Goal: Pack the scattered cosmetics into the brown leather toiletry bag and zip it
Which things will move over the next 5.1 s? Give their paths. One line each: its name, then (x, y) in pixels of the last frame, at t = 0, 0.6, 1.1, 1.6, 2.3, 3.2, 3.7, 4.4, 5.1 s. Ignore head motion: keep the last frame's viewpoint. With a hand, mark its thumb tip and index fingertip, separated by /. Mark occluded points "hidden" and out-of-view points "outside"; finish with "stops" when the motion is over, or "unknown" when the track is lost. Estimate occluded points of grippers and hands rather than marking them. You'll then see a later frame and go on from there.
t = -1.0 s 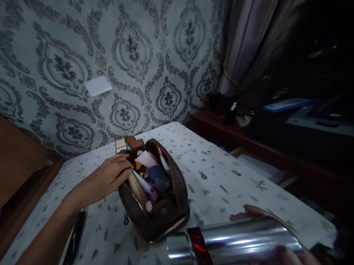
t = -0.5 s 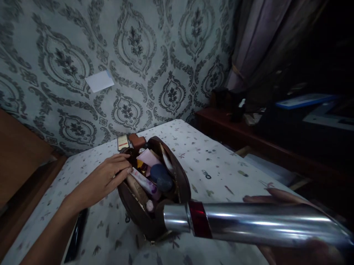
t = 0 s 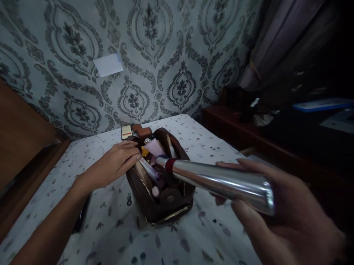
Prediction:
silver bottle with red band: hidden (167, 178) (164, 174) (173, 152) (161, 138) (145, 151) (152, 152) (148, 148) (170, 132)
white cosmetic tube: (149, 170) (149, 170) (149, 170) (151, 170) (152, 171) (157, 186) (158, 183) (155, 178) (155, 178)

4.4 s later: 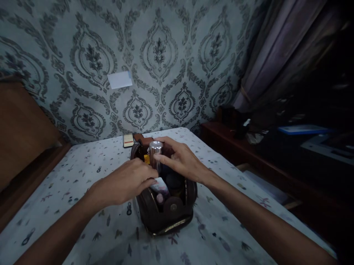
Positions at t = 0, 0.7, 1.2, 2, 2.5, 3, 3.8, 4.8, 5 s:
silver bottle with red band: (156, 156) (178, 144) (174, 145) (152, 156) (154, 159) (152, 151) (160, 152) (155, 157) (151, 159)
left hand: (159, 179)/(152, 189) (160, 180)/(160, 187) (152, 162)/(156, 162) (156, 159)/(157, 140) (160, 156)/(159, 146) (158, 147)/(152, 141) (165, 159)/(163, 142) (161, 152)/(155, 146) (154, 149)/(148, 146)
right hand: (154, 155)/(152, 142) (181, 139)/(183, 124) (178, 141)/(181, 123) (172, 149)/(169, 137) (184, 161)/(178, 163) (180, 158)/(173, 155) (181, 159)/(173, 153) (180, 159)/(172, 158) (179, 159)/(172, 158)

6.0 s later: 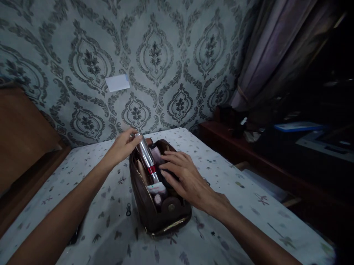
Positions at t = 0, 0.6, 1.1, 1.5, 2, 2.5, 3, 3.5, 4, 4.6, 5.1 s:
silver bottle with red band: (147, 157) (145, 157) (146, 159) (149, 161) (150, 163) (150, 164) (148, 164) (146, 160) (139, 142) (155, 173) (151, 168)
left hand: (143, 136)/(140, 137) (145, 140)/(141, 142) (142, 138)/(139, 143) (145, 139)/(142, 143) (149, 144)/(147, 147) (145, 143)/(147, 144) (139, 144)/(141, 146) (145, 142)/(139, 144) (143, 148)/(141, 135) (150, 169)/(158, 171) (136, 145)/(145, 143)
right hand: (162, 171)/(158, 169) (151, 168)/(149, 163) (149, 154)/(144, 149) (160, 150)/(156, 151) (163, 151)/(158, 151) (159, 153)/(155, 153) (147, 156)/(147, 152) (152, 179)/(148, 160) (153, 185)/(147, 148) (163, 180)/(152, 157) (164, 179)/(153, 163)

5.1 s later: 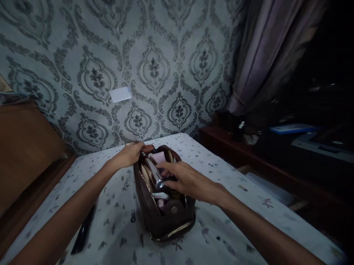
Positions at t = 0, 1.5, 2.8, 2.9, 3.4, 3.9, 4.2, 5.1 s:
silver bottle with red band: (154, 172) (159, 183) stops
slim black trimmer with silver tip: (84, 230) (84, 230) (113, 241) (117, 242) (151, 239) (198, 193) (203, 179) (177, 155)
left hand: (139, 152)/(148, 149) (97, 175)/(100, 174) (112, 246)/(117, 229) (115, 246)/(120, 231) (149, 228)/(153, 212) (157, 180)/(166, 182) (156, 177)/(167, 184) (161, 168)/(164, 172)
right hand: (166, 182)/(155, 168) (160, 162)/(155, 161) outside/(114, 243) outside/(117, 241) outside/(152, 227) (218, 214)/(204, 196) (216, 185)/(210, 175) (178, 149)/(170, 145)

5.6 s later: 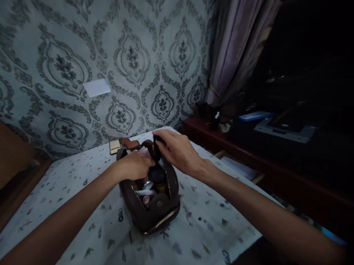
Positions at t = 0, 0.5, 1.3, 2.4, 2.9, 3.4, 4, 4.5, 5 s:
slim black trimmer with silver tip: (157, 149) (157, 149) (159, 149) (151, 154) (151, 159) (150, 158) (152, 158) (151, 159) hidden
left hand: (145, 168)/(151, 171) (145, 168)/(153, 170) (148, 175)/(149, 167) (145, 179)/(144, 176) (146, 180)/(143, 176) unknown
right hand: (159, 141)/(151, 140) (159, 142)/(152, 140) (162, 141)/(155, 139) (151, 147)/(145, 146) (152, 153)/(150, 155) (153, 153)/(150, 156) (153, 152)/(146, 152) (152, 150)/(146, 150) (150, 150)/(145, 149)

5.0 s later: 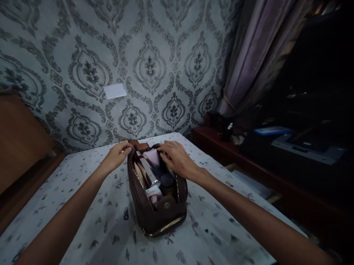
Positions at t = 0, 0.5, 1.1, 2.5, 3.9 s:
white cosmetic tube: (154, 192) (154, 192) (154, 192) (156, 190) (157, 185)
left hand: (132, 147)/(135, 149) (134, 150)/(136, 152) (135, 152)/(136, 154) (143, 166)/(138, 169) (144, 156)/(150, 152)
right hand: (161, 154)/(156, 152) (138, 160)/(136, 151) (138, 161)/(139, 155) (155, 191)/(156, 191) (154, 189)/(158, 191)

